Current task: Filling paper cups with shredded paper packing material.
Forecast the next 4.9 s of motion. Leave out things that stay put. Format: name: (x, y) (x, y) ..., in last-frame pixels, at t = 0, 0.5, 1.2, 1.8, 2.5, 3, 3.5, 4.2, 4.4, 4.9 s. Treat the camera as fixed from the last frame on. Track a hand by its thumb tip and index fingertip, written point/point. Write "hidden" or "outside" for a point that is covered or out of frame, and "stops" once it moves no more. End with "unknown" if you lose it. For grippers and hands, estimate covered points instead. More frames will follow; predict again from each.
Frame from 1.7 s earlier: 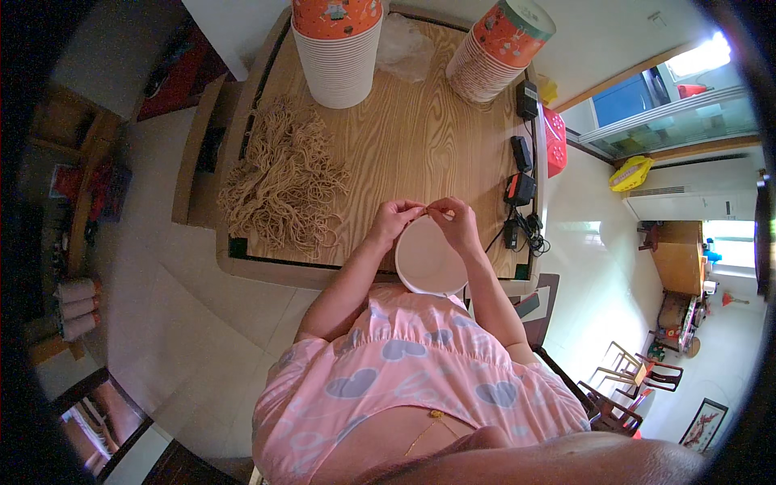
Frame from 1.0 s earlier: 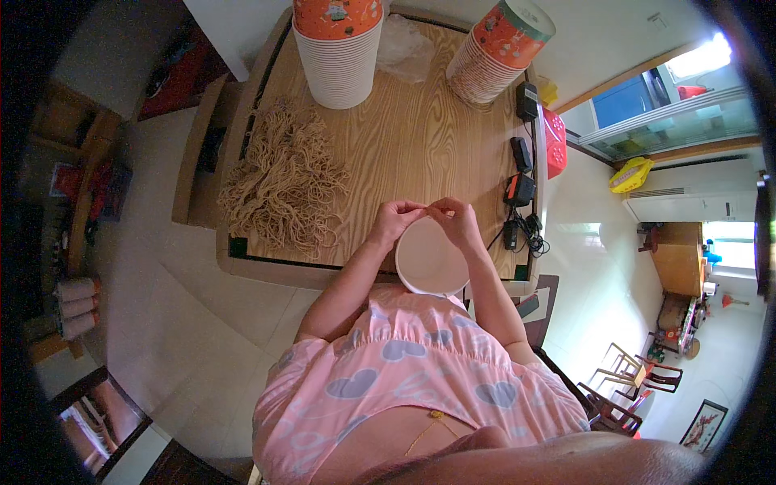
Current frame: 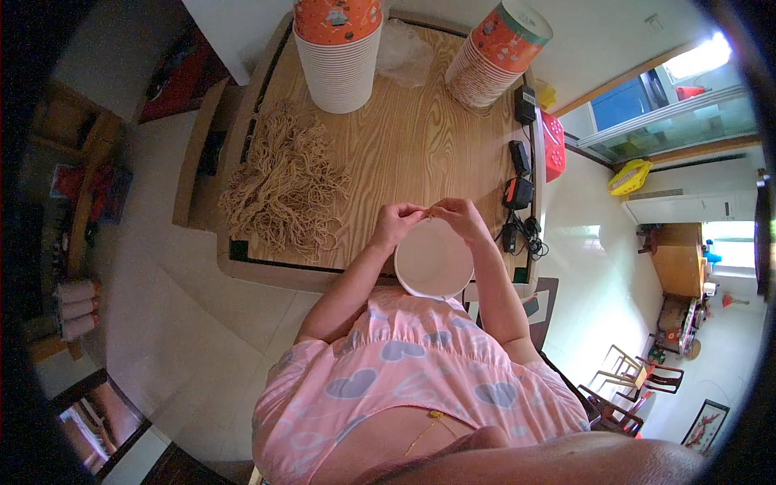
tan twisted paper string: (429, 213) (428, 212) (423, 215) (422, 214) (413, 212) (419, 213) (424, 207) (431, 207) stops
left hand: (420, 215)/(423, 210) (418, 212)/(422, 210) (419, 210)/(418, 209) (420, 210)/(418, 210) (410, 205)/(409, 205) (412, 205)/(412, 205) (420, 201)/(422, 201) (426, 211)/(422, 201) (426, 207)/(422, 194) (428, 204)/(424, 201)

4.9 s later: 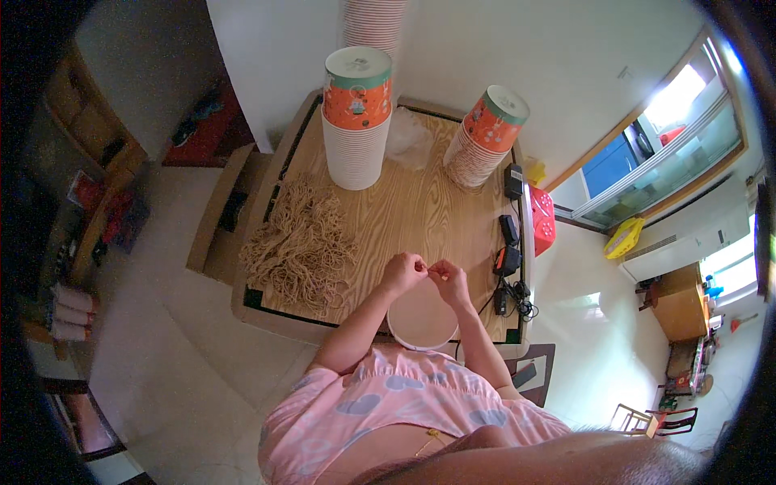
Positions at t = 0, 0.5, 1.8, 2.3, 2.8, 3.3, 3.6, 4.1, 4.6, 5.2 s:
tan twisted paper string: (428, 270) (424, 268) (422, 275) (420, 276) (422, 271) (422, 273) (420, 278) (428, 279) (428, 287) (416, 285)
right hand: (430, 274)/(432, 271) (428, 269)/(428, 268) (435, 282)/(436, 278) (429, 284)/(428, 279) (427, 272)/(426, 276) (424, 275)/(424, 279) (426, 282)/(426, 285) (437, 285)/(436, 279) stops

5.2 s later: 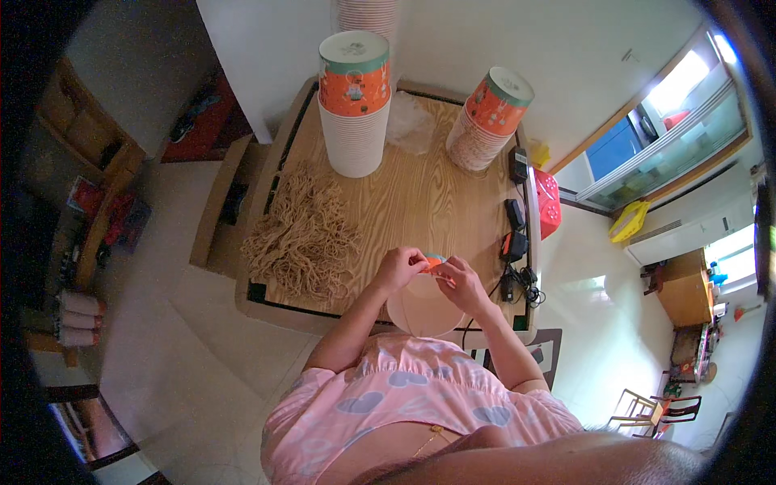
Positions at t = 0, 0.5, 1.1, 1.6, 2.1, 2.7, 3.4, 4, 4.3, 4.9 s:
orange and teal paper bucket: (427, 299) (429, 298) (430, 285) (439, 276) (435, 272) (450, 260) (478, 247) (560, 86) (533, 77) (511, 89)
tan twisted paper string: (422, 274) (421, 269) (442, 250) (426, 257) (446, 251) (490, 250) (506, 233) hidden hidden hidden
left hand: (426, 264)/(423, 263) (419, 264)/(418, 261) (423, 248)/(424, 240) (411, 263)/(396, 237) (410, 282)/(407, 268) (405, 268)/(411, 244) (441, 256)/(445, 231) (400, 239)/(388, 220) stops
right hand: (442, 280)/(438, 272) (444, 279)/(439, 271) (461, 271)/(462, 253) (445, 253)/(443, 255) (451, 249)/(448, 254) (493, 244)/(490, 250) (522, 230)/(518, 219) (595, 107)/(598, 99) (568, 89)/(569, 80) (544, 97)/(541, 87)

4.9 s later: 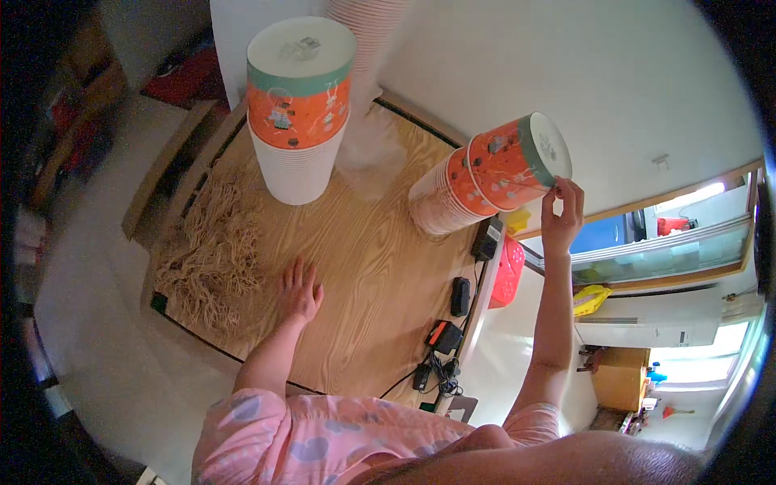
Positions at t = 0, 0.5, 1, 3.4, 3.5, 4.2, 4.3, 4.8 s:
orange and teal paper bucket: (517, 164) (505, 167) (501, 169) stops
orange and teal paper bucket: (299, 85) (299, 85) (299, 85) (307, 85) (306, 86) (271, 260) (303, 287) (338, 328)
left hand: (319, 288)/(312, 265) (320, 288)/(312, 264) (320, 288)/(313, 264) (255, 113)/(251, 116) (255, 113)/(251, 117) (230, 176)/(232, 171) (217, 220)/(219, 216) (244, 236)/(241, 234)
right hand: (555, 192)/(557, 180) (538, 196)/(542, 182) (534, 197)/(537, 184) (347, 129)/(346, 133) (347, 129)/(345, 133) (365, 278)/(363, 266) (355, 324)/(355, 316) (352, 368)/(352, 363)

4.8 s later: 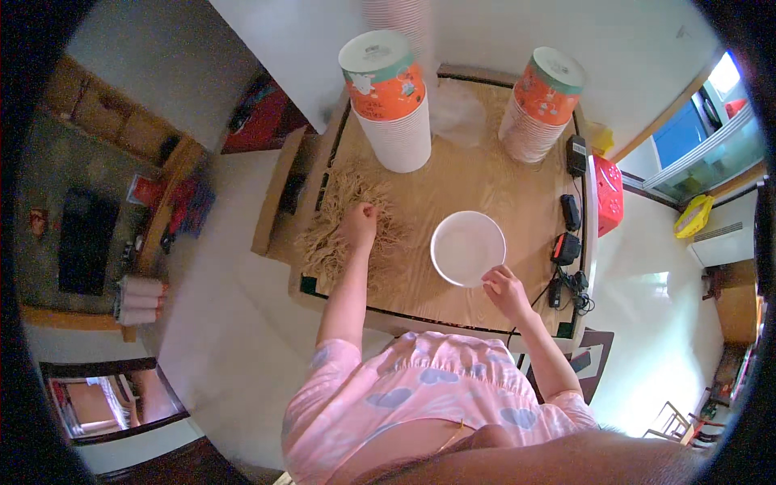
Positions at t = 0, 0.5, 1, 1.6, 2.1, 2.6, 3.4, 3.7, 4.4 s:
orange and teal paper bucket: (468, 249) (473, 253) (470, 256) (470, 256) (470, 256) (470, 256) (470, 256) (470, 256) (459, 267)
tan twisted paper string: hidden (361, 194) (295, 211) (436, 274) (471, 284) (478, 275) (477, 279) (478, 276) (478, 252)
left hand: (370, 211)/(366, 211) (355, 189)/(353, 188) (249, 146)/(252, 142) (451, 274)/(452, 271) (465, 287)/(465, 286) (471, 277)/(472, 275) (470, 280)/(471, 277) (471, 278)/(472, 275) (473, 257)/(472, 256)
right hand: (488, 286)/(487, 281) (497, 286)/(494, 279) (513, 249)/(514, 242) (493, 259)/(492, 249) (482, 284)/(482, 279) (485, 280)/(487, 277) (487, 284)/(488, 278) (488, 281)/(489, 278) (495, 252)/(492, 242)

